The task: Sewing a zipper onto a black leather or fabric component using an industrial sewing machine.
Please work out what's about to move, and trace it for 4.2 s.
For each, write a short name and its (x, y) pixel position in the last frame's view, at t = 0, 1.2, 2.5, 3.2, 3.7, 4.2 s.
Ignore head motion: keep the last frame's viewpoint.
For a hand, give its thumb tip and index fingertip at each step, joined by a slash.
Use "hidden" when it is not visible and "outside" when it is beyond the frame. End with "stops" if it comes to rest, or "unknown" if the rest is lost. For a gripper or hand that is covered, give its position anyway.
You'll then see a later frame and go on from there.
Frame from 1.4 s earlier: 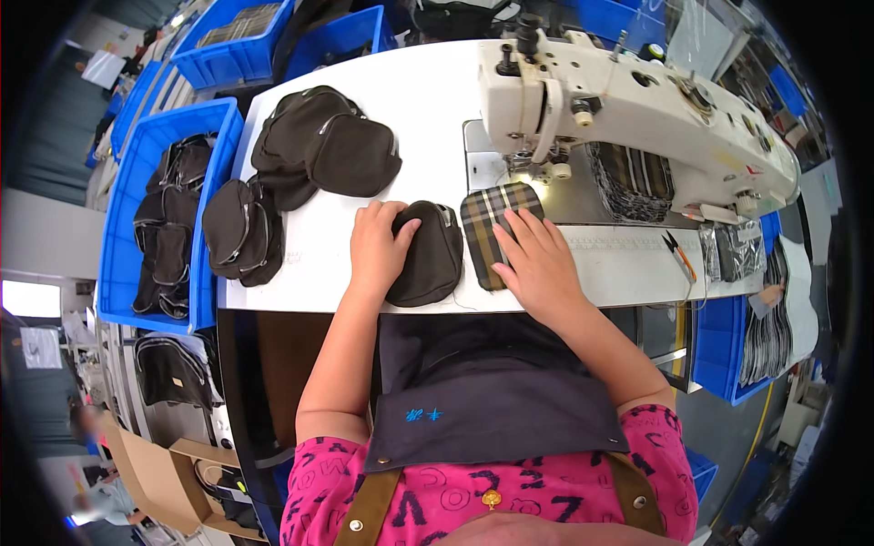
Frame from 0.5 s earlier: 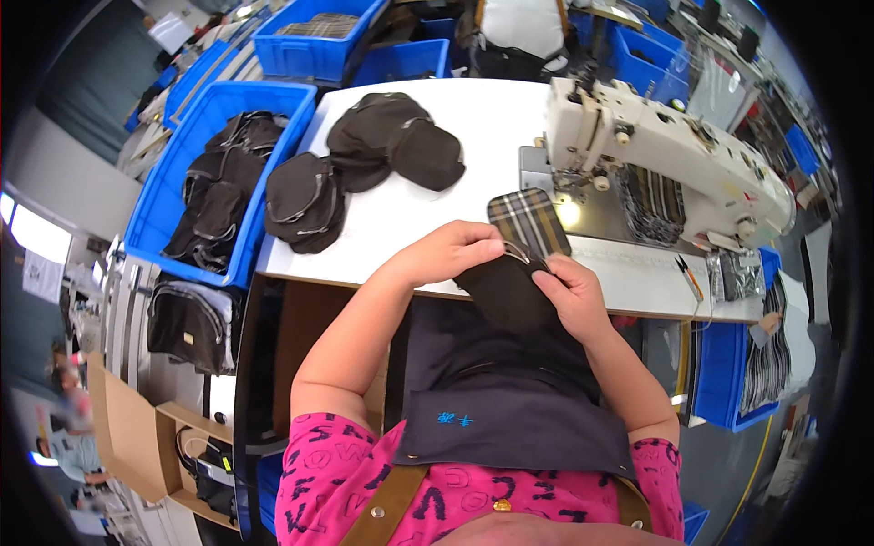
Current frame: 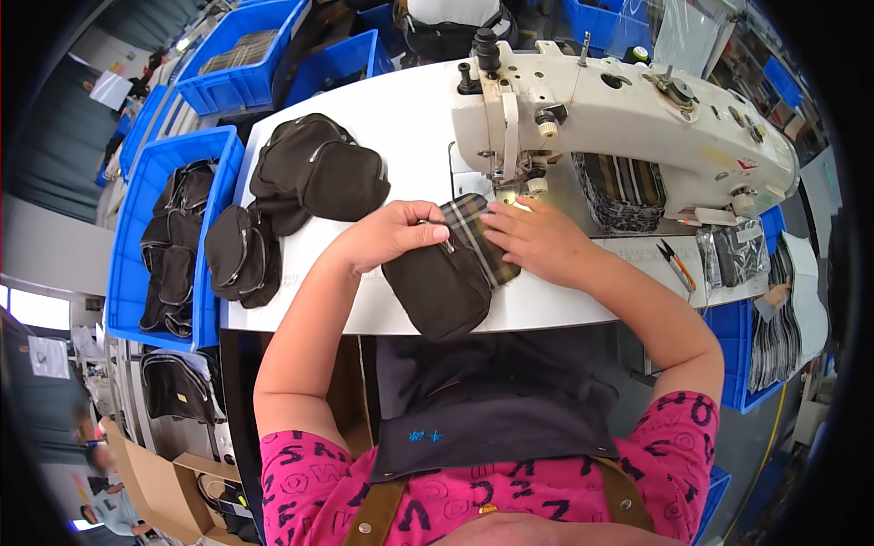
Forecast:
black zippered pouch piece: (437, 281) (448, 258) (450, 260) (451, 257) (456, 222) (462, 218)
left hand: (449, 231)/(448, 238) (474, 216)/(472, 210) (468, 216)/(461, 204) (475, 215)/(469, 202) (480, 170)/(494, 149) (464, 197)/(468, 175)
right hand: (503, 253)/(492, 232) (504, 275)/(494, 260) (507, 282)/(498, 267) (510, 281)/(497, 262) (506, 249)/(498, 225) (504, 250)/(515, 231)

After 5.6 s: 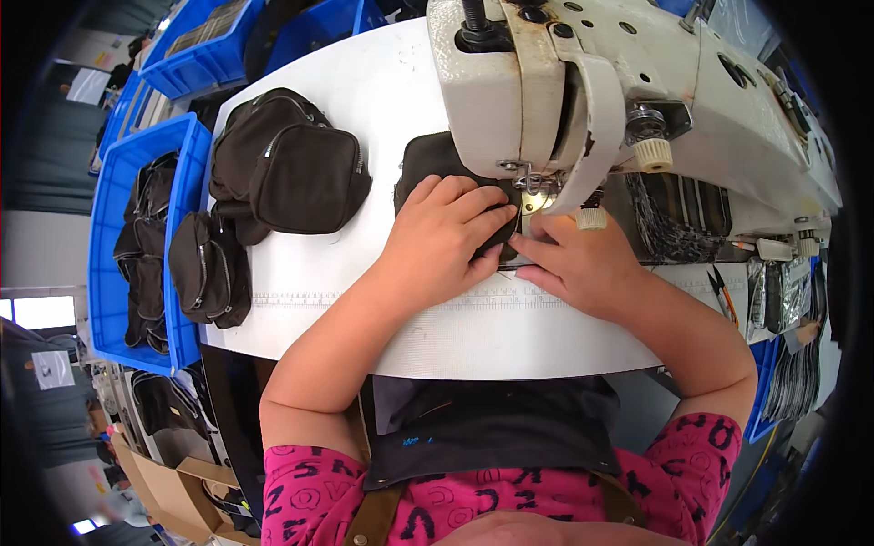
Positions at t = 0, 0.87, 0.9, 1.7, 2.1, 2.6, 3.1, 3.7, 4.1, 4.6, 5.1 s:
black zippered pouch piece: (451, 191) (446, 177) (446, 177) (452, 167) (450, 168) (452, 169) (453, 166) (446, 177) stops
left hand: (493, 248)/(508, 211) (497, 233)/(510, 205) (497, 233)/(509, 203) (494, 218)/(500, 186) (480, 205)/(491, 185) (489, 214)/(508, 186) (495, 211)/(508, 187) (489, 221)/(498, 206) (491, 225)/(500, 212) (495, 214)/(501, 198) (492, 206)/(497, 191)
right hand: (529, 277)/(523, 244) (526, 268)/(518, 237) (526, 266)/(518, 236) (518, 213)/(517, 203) (530, 205)/(522, 203) (526, 207)/(528, 205) (529, 211)/(532, 208) (531, 253)/(509, 228) (535, 259)/(509, 233) (534, 250)/(515, 228) (543, 243)/(513, 217)

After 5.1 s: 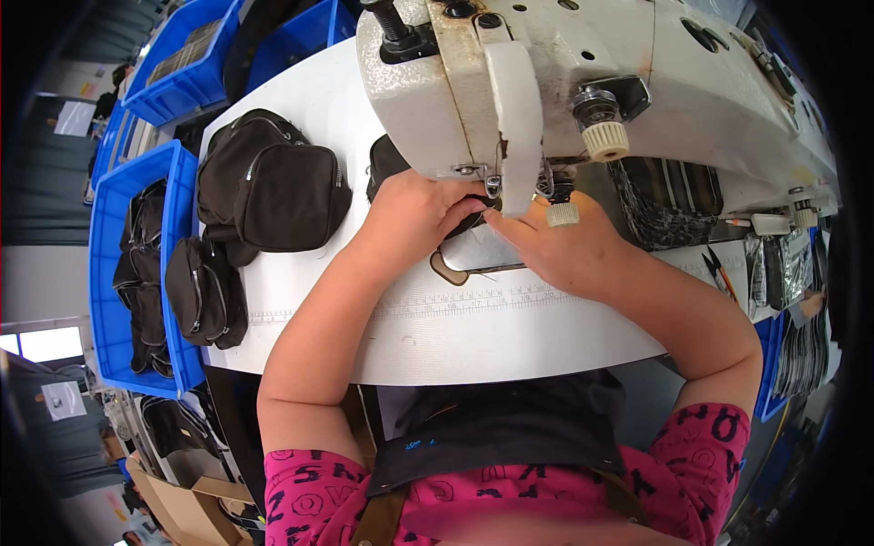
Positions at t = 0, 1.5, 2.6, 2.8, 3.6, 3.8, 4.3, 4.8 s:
black zippered pouch piece: (423, 180) (421, 171) (412, 192) (412, 190) (413, 202) (416, 205) stops
left hand: (474, 207)/(478, 192) (472, 236)/(473, 197) (465, 236)/(487, 210) (463, 235)/(480, 210) (481, 226)/(485, 198) (482, 251)/(483, 205) (463, 252)/(483, 213) (471, 255)/(489, 208)
right hand: (529, 240)/(496, 217) (530, 227)/(502, 212) (521, 244)/(500, 229) (524, 247)/(502, 227) (517, 233)/(509, 219) (526, 235)/(506, 217) (525, 255)/(500, 234) (526, 253)/(505, 240)

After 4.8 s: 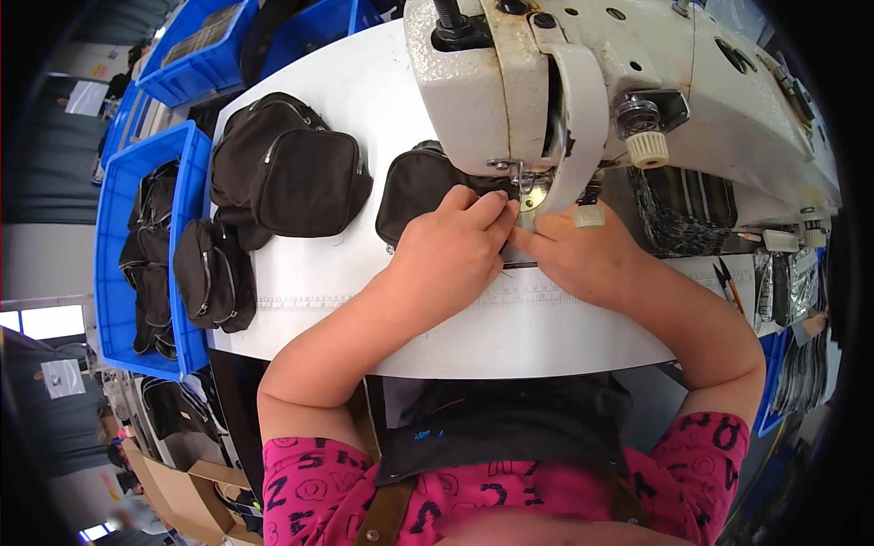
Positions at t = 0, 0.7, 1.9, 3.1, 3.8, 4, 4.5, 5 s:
black zippered pouch piece: (440, 199) (442, 202) (445, 202) (441, 191) (446, 180) (457, 177) (459, 168) (451, 177)
left hand: (488, 250)/(509, 205) (482, 251)/(506, 211) (492, 250)/(511, 219) (494, 228)/(505, 205) (495, 208)/(485, 187) (506, 206)/(508, 180) (517, 205)/(514, 186) (499, 210)/(506, 195)
right hand: (542, 252)/(522, 238) (542, 263)/(514, 250) (544, 260)/(520, 247) (540, 244)/(525, 232) (526, 208)/(528, 201) (542, 198)/(542, 189) (536, 193)/(536, 187) (531, 220)/(530, 213)

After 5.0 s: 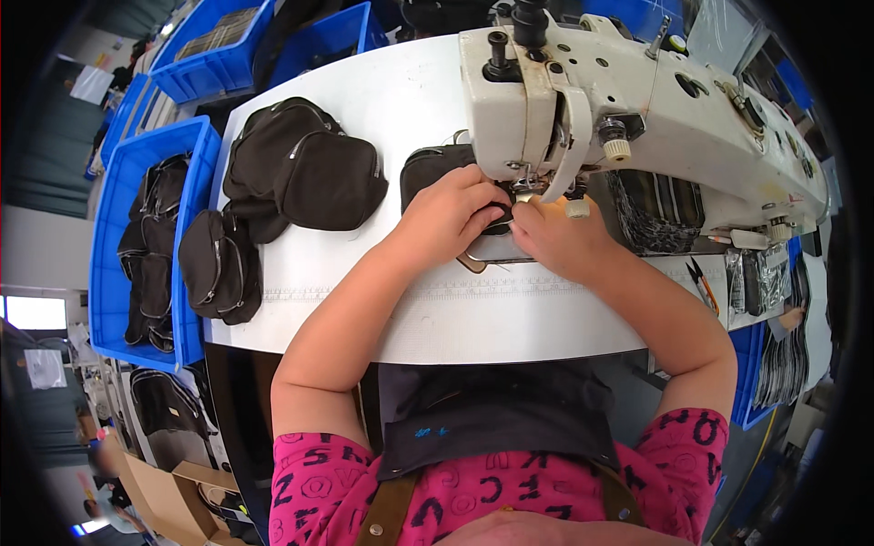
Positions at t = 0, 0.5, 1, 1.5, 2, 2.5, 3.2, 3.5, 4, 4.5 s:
left hand: (496, 214)/(502, 201) (484, 217)/(494, 208) (484, 224)/(498, 215) (484, 227)/(501, 215) (487, 214)/(496, 200) (495, 210)/(494, 200) (499, 205)/(494, 197) (510, 213)/(502, 192) (501, 229)/(499, 208) (479, 231)/(487, 202)
right hand: (523, 225)/(522, 218) (530, 257)/(514, 238) (533, 262)/(506, 238) (532, 253)/(515, 233) (534, 242)/(507, 217) (532, 245)/(506, 220) (536, 237)/(510, 214) (540, 233)/(516, 215) (541, 229)/(517, 210) (532, 240)/(505, 219)

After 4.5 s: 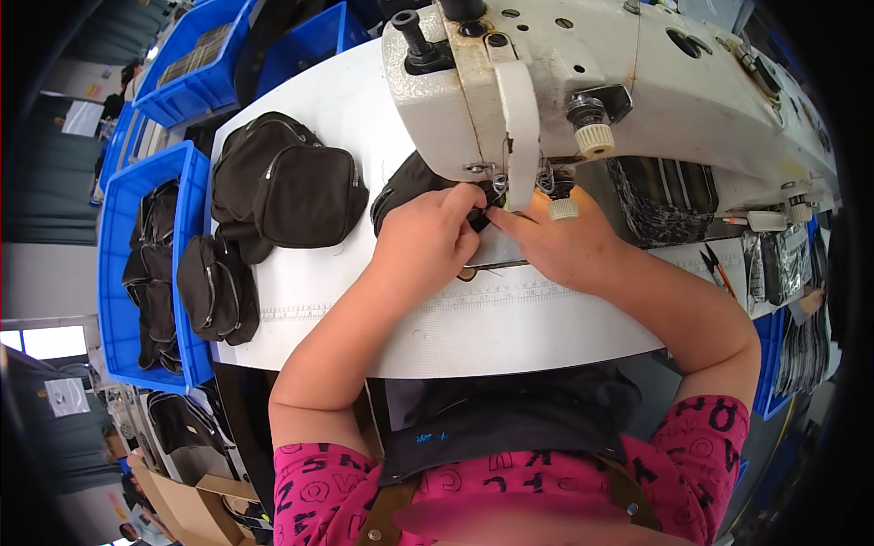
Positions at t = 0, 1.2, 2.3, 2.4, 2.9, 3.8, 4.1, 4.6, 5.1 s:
black zippered pouch piece: (427, 199) (425, 206) (433, 225) (433, 227) (433, 223) (437, 220) (446, 228) (447, 234) (448, 224)
left hand: (468, 233)/(474, 202) (472, 235)/(485, 219) (481, 222)/(488, 195) (481, 222)/(485, 194) (477, 271)/(488, 210) (484, 254)/(496, 222) (482, 236)/(492, 209) (485, 229)/(485, 206) (487, 271)/(493, 225)
right hand: (529, 237)/(497, 217) (519, 251)/(501, 235) (527, 249)/(506, 227) (527, 243)/(511, 226) (528, 248)/(511, 231) (524, 255)/(508, 240) (530, 263)/(518, 248) (533, 256)/(520, 242) (537, 248)/(520, 234)

